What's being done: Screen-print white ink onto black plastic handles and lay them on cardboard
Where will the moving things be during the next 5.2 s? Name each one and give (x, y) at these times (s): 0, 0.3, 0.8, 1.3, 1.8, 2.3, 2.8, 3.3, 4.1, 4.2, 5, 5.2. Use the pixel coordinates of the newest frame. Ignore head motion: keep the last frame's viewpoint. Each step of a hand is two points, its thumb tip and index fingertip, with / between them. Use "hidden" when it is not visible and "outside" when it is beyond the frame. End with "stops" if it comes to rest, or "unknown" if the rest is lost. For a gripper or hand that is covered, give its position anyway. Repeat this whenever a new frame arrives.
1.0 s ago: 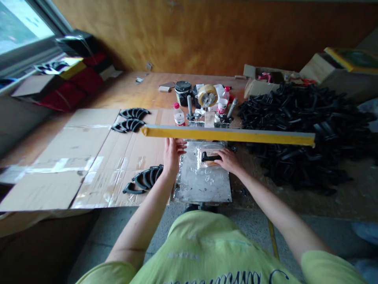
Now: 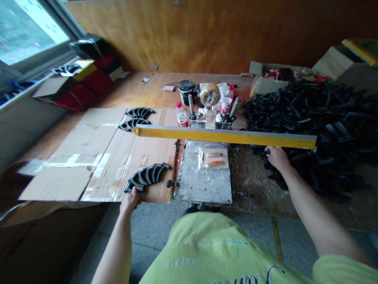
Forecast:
screen printing frame: (217, 137) (217, 137) (216, 141) (211, 163) (209, 170) (208, 171) (212, 164) (212, 128) stops
small squeegee: hidden hidden hidden hidden (208, 145) (206, 160) (227, 117) hidden hidden hidden hidden hidden
black plastic handle: (269, 151) (227, 157) (210, 158) hidden hidden hidden hidden (207, 158) (128, 201) (125, 199) (111, 178) (111, 177)
nested bunch of black handles: (148, 177) (148, 177) (148, 177) (148, 177) (148, 177) (148, 177) (148, 177) (148, 177) (132, 179) (129, 179) (117, 171) (116, 171)
left hand: (138, 186)/(141, 194) (153, 164)/(157, 169) (169, 131)/(178, 130) (167, 147)/(179, 148) (184, 167)/(182, 161) (184, 167)/(182, 161) (170, 146)/(180, 147) (193, 162)/(197, 164) (130, 195)/(135, 201) (129, 193)/(135, 200) (121, 178)/(124, 177) (122, 177)/(124, 176)
right hand: (266, 153)/(265, 153) (233, 158)/(233, 152) (215, 161)/(211, 159) unknown

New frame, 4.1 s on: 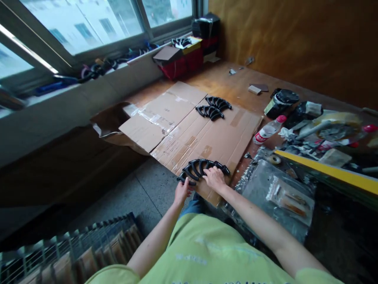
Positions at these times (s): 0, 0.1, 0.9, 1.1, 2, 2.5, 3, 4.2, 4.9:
black plastic handle: (184, 181) (182, 178) (179, 152) (179, 151) (178, 148) hidden hidden hidden hidden
nested bunch of black handles: (201, 168) (198, 166) (192, 152) (191, 151) (190, 150) (191, 148) (205, 119) (212, 128) (212, 128)
black plastic handle: hidden hidden hidden hidden hidden hidden hidden (369, 230) (292, 199)
left hand: (188, 178)/(188, 185) (188, 175)/(188, 183) (187, 157)/(187, 156) (188, 157)/(187, 156) (182, 155)/(184, 148) (196, 165)/(192, 155) (209, 130)/(204, 124) (269, 215)/(263, 206) (280, 183)/(274, 178)
right hand: (204, 177)/(204, 173) (202, 176)/(202, 171) (197, 168)/(197, 162) (195, 167)/(196, 162) (195, 167)/(195, 161) (200, 164)/(196, 160) (214, 165)/(214, 156) (374, 236)/(367, 227) (297, 206)/(294, 201)

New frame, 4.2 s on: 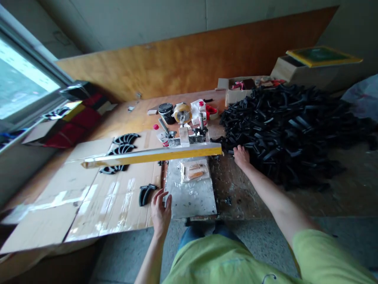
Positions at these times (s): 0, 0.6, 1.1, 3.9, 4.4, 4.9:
screen printing frame: (168, 155) (168, 155) (185, 174) (208, 150) (202, 165) (196, 181)
black plastic handle: (234, 152) (188, 170) hidden hidden hidden (122, 197)
left hand: (170, 196)/(168, 193) (152, 173)/(153, 171) (136, 166)/(150, 167) unknown
right hand: (236, 154)/(234, 151) (192, 172)/(190, 171) (213, 153)/(210, 151) (227, 160)/(224, 160) (194, 171)/(191, 169) unknown

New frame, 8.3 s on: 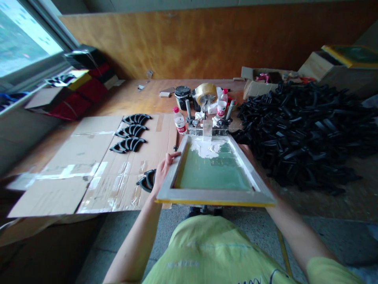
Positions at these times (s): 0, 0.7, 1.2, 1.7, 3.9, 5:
screen printing frame: (211, 167) (208, 171) (208, 172) (212, 157) (212, 167) (208, 173)
small squeegee: hidden (207, 152) (205, 165) hidden hidden (205, 162)
left hand: (171, 155)/(181, 155) (185, 172)/(183, 166) (184, 171)/(184, 166) (162, 142)/(178, 144) (167, 152)/(179, 154) (184, 173)/(182, 166)
right hand: (234, 146)/(232, 142) (211, 155)/(208, 156) (209, 164)/(207, 166) (236, 125)/(234, 123) (233, 146)/(232, 146) (209, 162)/(205, 161)

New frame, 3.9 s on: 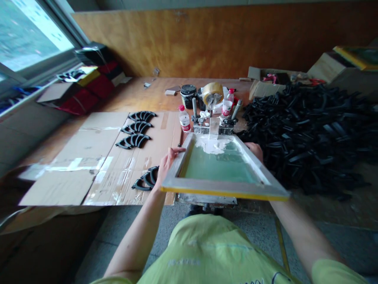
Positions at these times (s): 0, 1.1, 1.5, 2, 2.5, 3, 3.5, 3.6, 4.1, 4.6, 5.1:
screen printing frame: (217, 166) (212, 172) (217, 167) (228, 131) stops
small squeegee: hidden (209, 161) (226, 118) hidden hidden hidden hidden hidden hidden hidden hidden
black plastic handle: hidden hidden hidden (214, 159) (195, 176) (164, 172) (153, 161) (158, 160) (168, 158) (162, 162) (125, 197)
left hand: (173, 149)/(185, 152) (188, 170)/(186, 164) (178, 152)/(184, 152) (195, 156)/(197, 158) (200, 183)/(198, 184) (166, 179)/(168, 180) (151, 166)/(154, 170) (155, 166)/(158, 169) (165, 163)/(167, 166) (161, 168)/(162, 171) (130, 194)/(133, 201)
right hand: (238, 146)/(237, 146) (213, 161)/(209, 160) (232, 122)/(232, 114) (218, 162)/(218, 161) (198, 196)/(199, 192) (165, 192)/(167, 189) (151, 180)/(150, 176) (155, 179)/(154, 175) (164, 177)/(165, 174) (162, 180)/(163, 175) (157, 179)/(155, 179)

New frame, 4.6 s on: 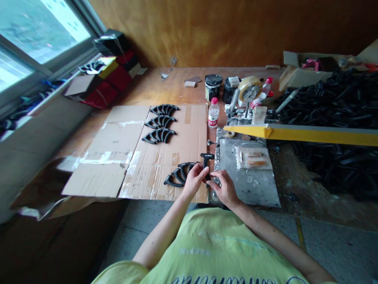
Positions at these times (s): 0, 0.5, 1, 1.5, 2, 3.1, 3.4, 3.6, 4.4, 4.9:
black plastic handle: (206, 161) (162, 194) (167, 193) (166, 190) (158, 173) hidden hidden hidden hidden hidden
nested bunch of black handles: (180, 174) (184, 174) (184, 174) (184, 174) (175, 170) (152, 152) stops
black plastic handle: hidden hidden hidden hidden hidden hidden hidden (333, 181) (273, 153) (251, 158)
left hand: (209, 168)/(206, 171) (168, 191)/(169, 197) (171, 191)/(173, 199) (172, 188)/(175, 197) (162, 175)/(160, 177) (166, 157)/(155, 151) unknown
right hand: (209, 180)/(209, 176) (193, 177)/(191, 177) (184, 179)/(187, 174) (188, 178)/(189, 174) (180, 181)/(180, 175) (206, 176)/(203, 172) (275, 175)/(268, 170) (334, 184)/(326, 175) (277, 158)/(270, 150) (257, 161)/(249, 157)

